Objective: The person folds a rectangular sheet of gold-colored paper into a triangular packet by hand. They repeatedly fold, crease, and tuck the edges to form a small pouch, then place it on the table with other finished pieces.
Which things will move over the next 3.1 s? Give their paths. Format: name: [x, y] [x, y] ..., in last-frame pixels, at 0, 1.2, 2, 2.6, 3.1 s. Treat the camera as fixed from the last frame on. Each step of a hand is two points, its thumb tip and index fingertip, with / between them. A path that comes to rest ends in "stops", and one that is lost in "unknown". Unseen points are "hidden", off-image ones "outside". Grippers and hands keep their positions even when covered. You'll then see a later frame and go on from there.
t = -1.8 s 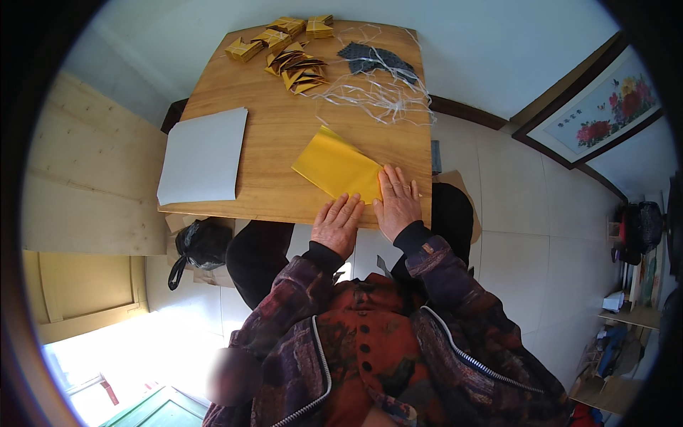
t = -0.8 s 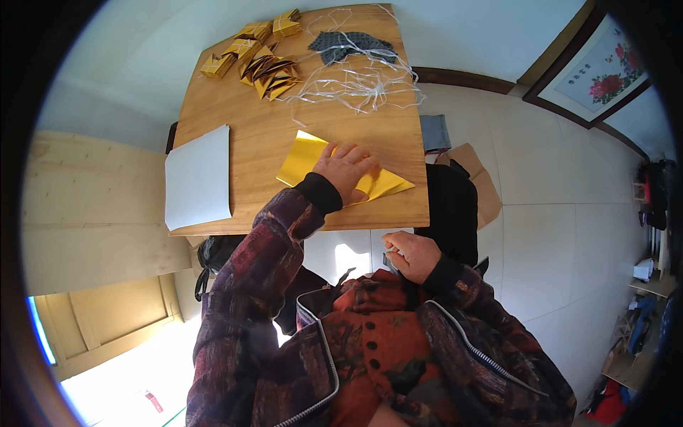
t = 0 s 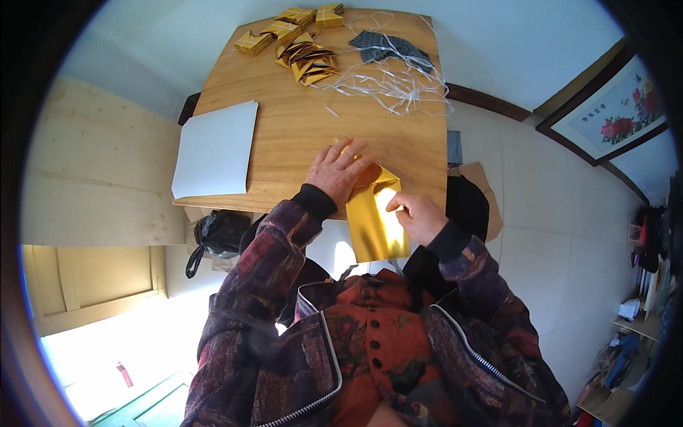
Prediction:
gold paper sheet: [374, 208] [377, 190] stops
left hand: [363, 181]/[367, 158] [351, 185]/[357, 167] [371, 235]/[380, 185] [352, 194]/[368, 180] [357, 217]/[371, 207]
right hand: [399, 214]/[392, 210] [398, 193]/[406, 160] [413, 223]/[411, 204] [424, 217]/[420, 193] [433, 221]/[427, 201]

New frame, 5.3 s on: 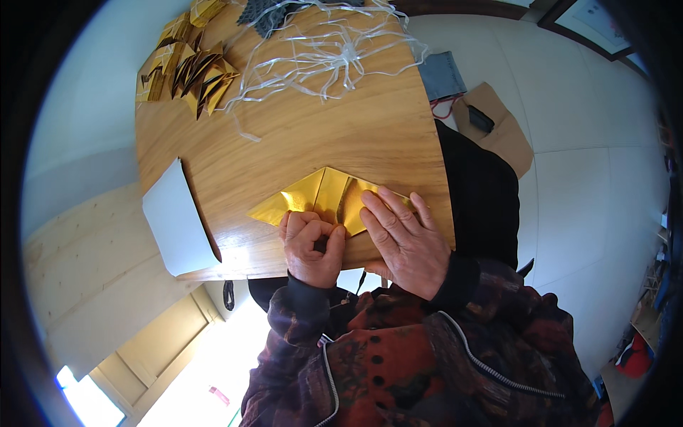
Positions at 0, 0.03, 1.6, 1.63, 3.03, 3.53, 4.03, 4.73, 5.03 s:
gold paper sheet: [335, 199] [334, 198] [332, 184] [334, 183] [341, 181] [334, 178] [334, 185] stops
left hand: [337, 230]/[334, 235] [339, 231]/[334, 235] [352, 238]/[356, 213] [354, 242]/[358, 213] [355, 244]/[360, 208] [356, 242]/[363, 206] [340, 248]/[341, 219] [340, 243]/[337, 217] [299, 185]/[297, 170]
right hand: [373, 272]/[365, 214] [373, 272]/[365, 214] [376, 239]/[376, 189] [376, 238]/[376, 188] [432, 177]/[427, 142] [363, 208]/[354, 177] [360, 210]/[354, 171] [386, 192]/[363, 164] [379, 196]/[362, 171]

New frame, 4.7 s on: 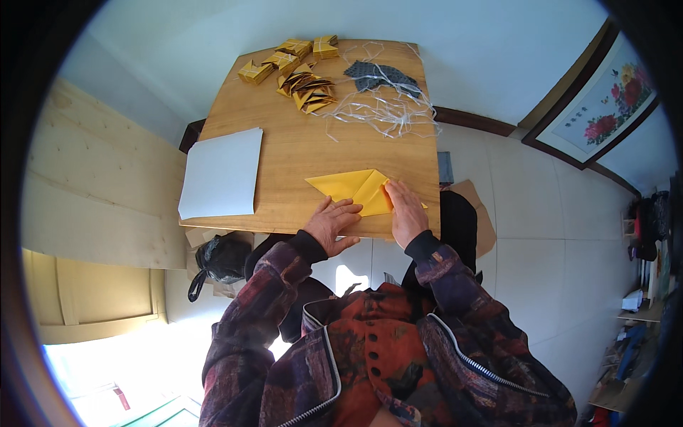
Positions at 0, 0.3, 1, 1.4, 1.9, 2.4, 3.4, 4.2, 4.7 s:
gold paper sheet: [365, 190] [364, 193] [363, 190] [362, 211] [363, 212] [362, 205] stops
left hand: [352, 238]/[357, 217] [341, 186]/[342, 177] [340, 183]/[340, 177] [340, 231]/[342, 224] [343, 233]/[353, 218] [337, 205]/[341, 197] stops
right hand: [396, 209]/[389, 184] [391, 211]/[387, 187] [392, 199]/[393, 177] [388, 211]/[385, 205] [387, 237]/[379, 206] [389, 236]/[379, 204] [380, 246]/[375, 206] [372, 249]/[370, 208] [373, 244]/[372, 208]

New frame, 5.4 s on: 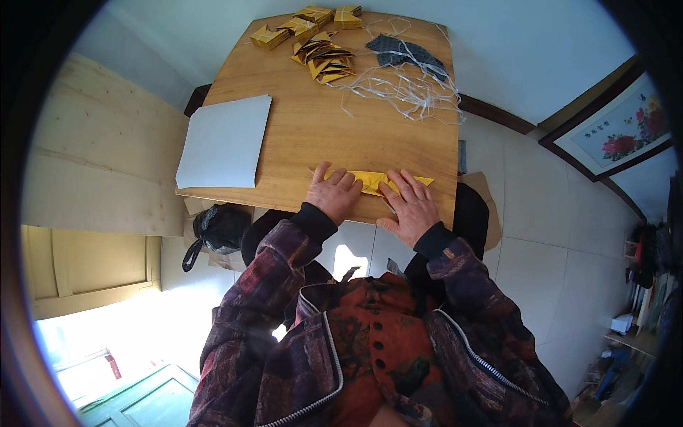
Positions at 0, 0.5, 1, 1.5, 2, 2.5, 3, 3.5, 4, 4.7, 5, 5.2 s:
left hand: [352, 194]/[357, 184] [354, 194]/[356, 183] [340, 176]/[339, 170] [340, 176]/[338, 172] unknown

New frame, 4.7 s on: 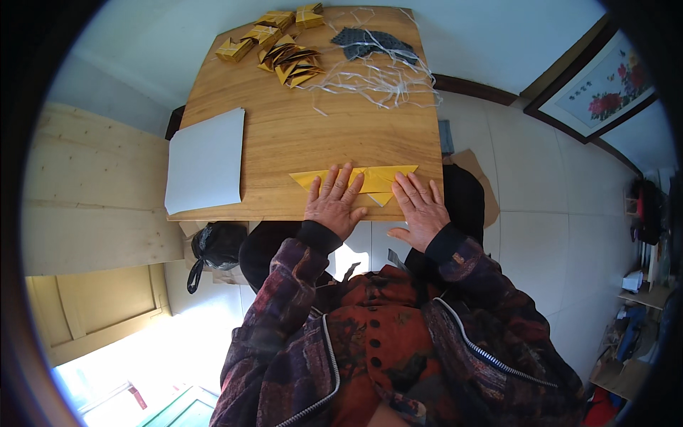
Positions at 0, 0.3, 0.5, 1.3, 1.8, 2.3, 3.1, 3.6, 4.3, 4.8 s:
gold paper sheet: [366, 181] [354, 179] [357, 181] [348, 189] [360, 188] [360, 181] [357, 182] [356, 187] stops
left hand: [365, 211]/[359, 175] [365, 209]/[359, 174] [365, 211]/[359, 174] [350, 225]/[342, 186] [349, 221]/[343, 184] [344, 203]/[343, 177] [350, 192]/[352, 169] [349, 199]/[352, 173] [348, 209]/[354, 174] [348, 213]/[354, 176]
right hand: [389, 232]/[396, 184] [355, 219]/[359, 172] [359, 219]/[365, 172] [344, 238]/[347, 185] [383, 224]/[394, 170] [396, 216]/[403, 178] [399, 237]/[393, 209] [394, 228]/[383, 212] [381, 222]/[368, 209] [381, 217]/[369, 210]

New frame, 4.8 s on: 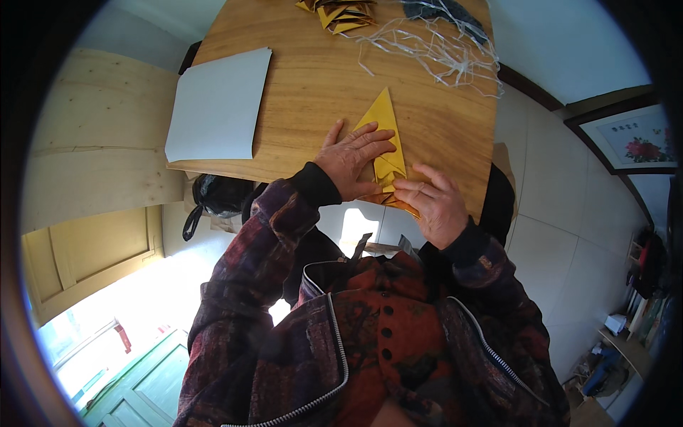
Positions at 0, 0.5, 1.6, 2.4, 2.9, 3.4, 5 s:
gold paper sheet: [386, 160] [386, 157] [386, 149] [385, 146] stops
left hand: [374, 190]/[390, 150] [378, 191]/[391, 150] [362, 183]/[389, 149] [370, 172]/[394, 155] [371, 168]/[394, 148] stops
right hand: [411, 204]/[400, 194] [411, 202]/[403, 196] [402, 173]/[410, 167] [402, 174]/[410, 170] [380, 221]/[385, 178] [417, 185]/[418, 182] [387, 221]/[389, 178]

